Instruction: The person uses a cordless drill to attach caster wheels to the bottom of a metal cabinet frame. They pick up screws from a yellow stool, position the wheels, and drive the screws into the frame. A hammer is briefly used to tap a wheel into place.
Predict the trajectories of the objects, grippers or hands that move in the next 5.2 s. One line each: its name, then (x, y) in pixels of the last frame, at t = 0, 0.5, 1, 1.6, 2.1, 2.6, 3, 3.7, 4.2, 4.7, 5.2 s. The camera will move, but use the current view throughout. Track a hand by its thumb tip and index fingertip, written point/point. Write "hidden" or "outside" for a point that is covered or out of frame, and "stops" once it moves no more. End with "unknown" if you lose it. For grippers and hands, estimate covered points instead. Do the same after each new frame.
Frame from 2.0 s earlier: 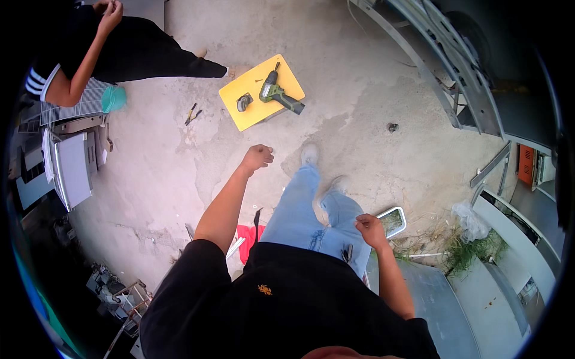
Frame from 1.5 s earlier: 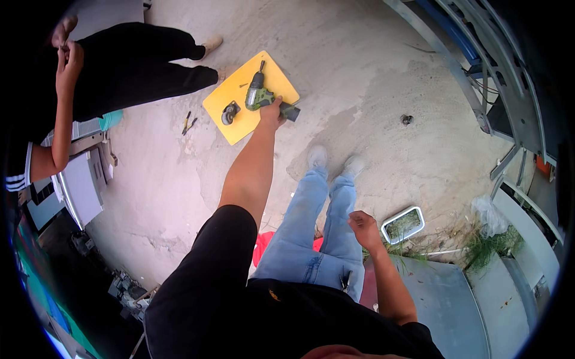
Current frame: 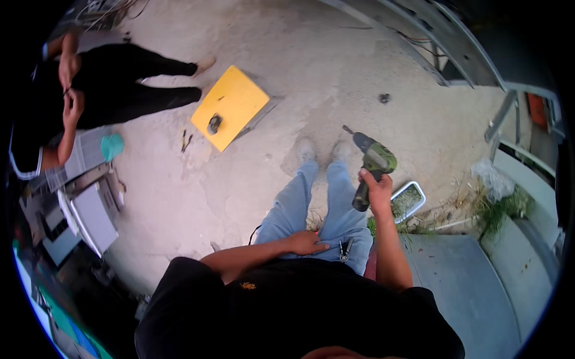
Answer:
green cordless drill: (376, 160) (355, 149) (354, 109) (348, 115) (268, 146) (338, 103) (340, 104) (329, 111) (324, 112) (321, 116) (395, 147)
swivel caster wheel: (215, 124) (215, 124) (215, 124) (215, 124) (215, 124) (215, 124) (215, 124) (215, 124) (215, 124) (196, 141) (406, 82)
left hand: (328, 248)/(313, 250) (350, 241)/(336, 239) (341, 193)/(329, 195) (310, 82)/(308, 83) (437, 69)/(436, 83) (325, 102)/(327, 96) (165, 124)/(173, 101) (204, 95)/(211, 97) (231, 105)/(224, 102) (200, 134)/(191, 134) (400, 88)/(403, 80)
right hand: (363, 170)/(362, 173) (351, 159)/(350, 141) (351, 119)/(351, 106) (356, 117)/(357, 108) (293, 143)/(286, 122) (342, 99)/(348, 89) (346, 101)/(348, 92) (338, 109)/(339, 99) (334, 110)/(336, 100) (325, 112)/(329, 100) (385, 132)/(394, 127)

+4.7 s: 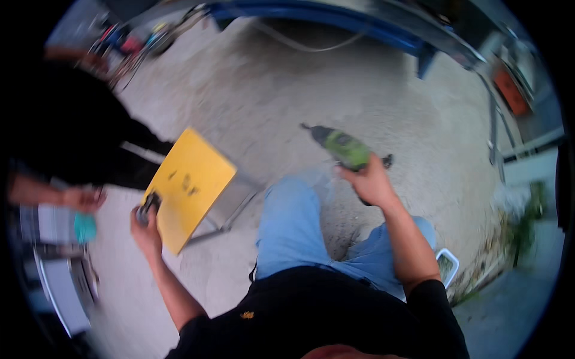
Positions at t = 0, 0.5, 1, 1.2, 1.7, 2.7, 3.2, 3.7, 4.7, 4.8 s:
green cordless drill: (346, 149) (453, 171) (469, 188) (467, 179) (480, 164) (494, 151) (513, 137) (483, 152) (414, 139) (414, 140)
swivel caster wheel: (147, 208) (462, 85) (477, 64) (480, 65) (481, 64) (488, 71) (487, 69) (477, 94) (181, 186) (181, 187)
left hand: (154, 199)/(144, 198) (450, 96)/(454, 75) (473, 78)/(475, 59) (475, 79)/(477, 59) (472, 76)/(475, 57) (466, 60)/(474, 53) (464, 62)/(474, 56) (457, 96)/(463, 83) (186, 166)/(180, 158) (192, 158)/(188, 153)
right hand: (341, 166)/(344, 148) (437, 180)/(445, 171) (451, 190)/(459, 181) (451, 179)/(457, 171) (465, 159)/(470, 151) (483, 148)/(485, 135) (500, 131)/(500, 120) (472, 142)/(472, 139) (402, 153)/(402, 141) (401, 154)/(402, 143)

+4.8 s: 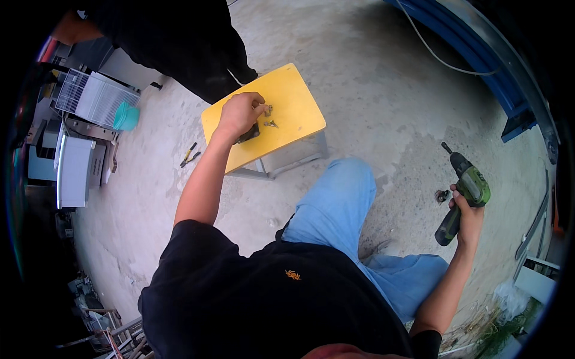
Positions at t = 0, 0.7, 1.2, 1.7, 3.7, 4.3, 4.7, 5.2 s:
green cordless drill: (471, 186) (442, 201) (439, 197) (434, 186) (509, 286) (482, 317) (495, 290) (504, 245)
swivel caster wheel: (249, 133) (249, 133) (249, 133) (249, 133) (543, 145) (543, 140) (542, 137) (540, 135)
single metal screw: hidden (378, 147) (375, 149) (368, 139) (544, 206) (527, 242) (536, 211) (529, 177)
left hand: (263, 108)/(260, 103) (373, 145)/(379, 138) (372, 154)/(376, 148) (371, 149)/(374, 139) (538, 146)/(551, 140) (539, 140)/(552, 137) (543, 128)/(552, 132) (532, 124)/(546, 120)
right hand: (457, 193)/(460, 183) (422, 218)/(424, 194) (420, 213)/(422, 190) (415, 204)/(415, 183) (500, 278)/(513, 264) (474, 303)/(487, 295) (487, 276)/(499, 267) (497, 237)/(505, 226)

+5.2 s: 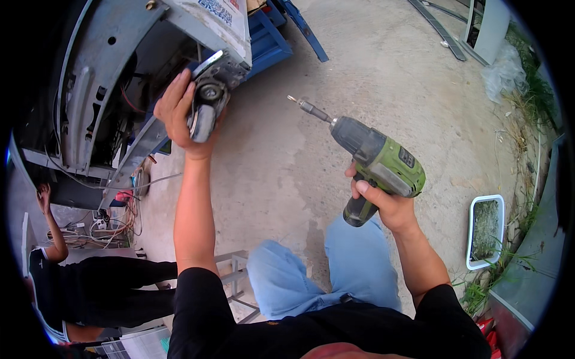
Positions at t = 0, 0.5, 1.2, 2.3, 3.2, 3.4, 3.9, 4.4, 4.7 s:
green cordless drill: (385, 164) (375, 148) (374, 196) (315, 152) (272, 168) (268, 169) (277, 172) (278, 177) (286, 176)
swivel caster wheel: (207, 106) (225, 105) (230, 92) (238, 87) (237, 90) stops
single metal screw: (293, 99) (285, 82) (282, 96) (235, 58) hidden hidden hidden hidden hidden
left hand: (222, 90)/(194, 81) (235, 91)/(207, 80) (217, 78)/(216, 66) (222, 76)/(223, 62) (223, 79)/(224, 65) stops
right hand: (359, 185)/(358, 155) (349, 169)/(348, 140) (338, 208)/(346, 177) (301, 170)/(308, 132) (279, 180)/(272, 128) (279, 181)/(274, 130) (282, 184)/(278, 132) (278, 187)/(277, 134) (281, 193)/(282, 136)

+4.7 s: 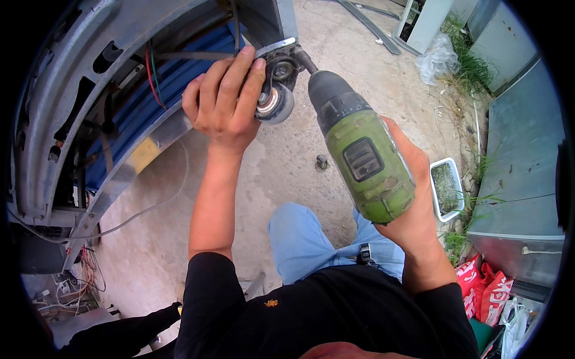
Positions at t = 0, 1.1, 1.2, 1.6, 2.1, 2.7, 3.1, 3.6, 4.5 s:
green cordless drill: (364, 157) (362, 143) (358, 144) (366, 142) (380, 154) (379, 155) (399, 138) (409, 119) (409, 108)
right hand: (354, 175)/(359, 123) (356, 163)/(360, 121) (351, 165)/(359, 120) (362, 168)/(367, 117) (362, 179)/(369, 121) (362, 179)/(370, 122) (374, 169)/(381, 121) (376, 145)/(375, 125) (380, 143)/(383, 115)

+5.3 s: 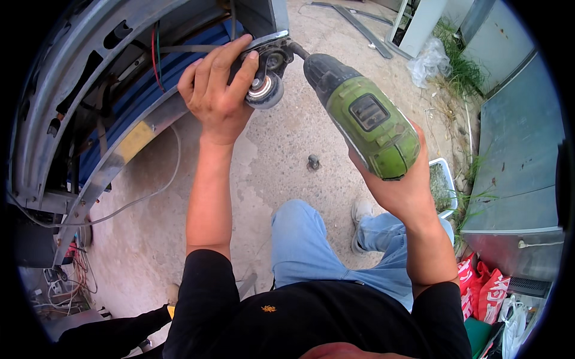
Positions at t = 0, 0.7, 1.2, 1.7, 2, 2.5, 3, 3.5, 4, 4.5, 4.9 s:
green cordless drill: (367, 119) (372, 116) (378, 124) (384, 135) (388, 123) (336, 130) (318, 131) (337, 160) (304, 173) (290, 177) (277, 180)
swivel caster wheel: (269, 78) (267, 75) (269, 75) (271, 76) (270, 76) (287, 75) (303, 48) (312, 65) stops
left hand: (249, 65)/(257, 56) (247, 65)/(254, 55) (250, 64)/(255, 59) (255, 64)/(258, 63) (253, 66)/(256, 61) (246, 83)/(246, 50) (265, 50)/(239, 44) (245, 79)/(238, 67) (227, 86)/(223, 77) (226, 81)/(222, 73) (233, 74)/(229, 72)
right hand: (353, 148)/(358, 109) (351, 153)/(372, 94) (356, 160)/(367, 102) (365, 161)/(368, 104) (373, 157)/(376, 98) (334, 153)/(343, 107) (323, 153)/(334, 103) (352, 164)/(335, 120) (304, 183)/(307, 135) (285, 184)/(295, 138) (272, 189)/(291, 143)

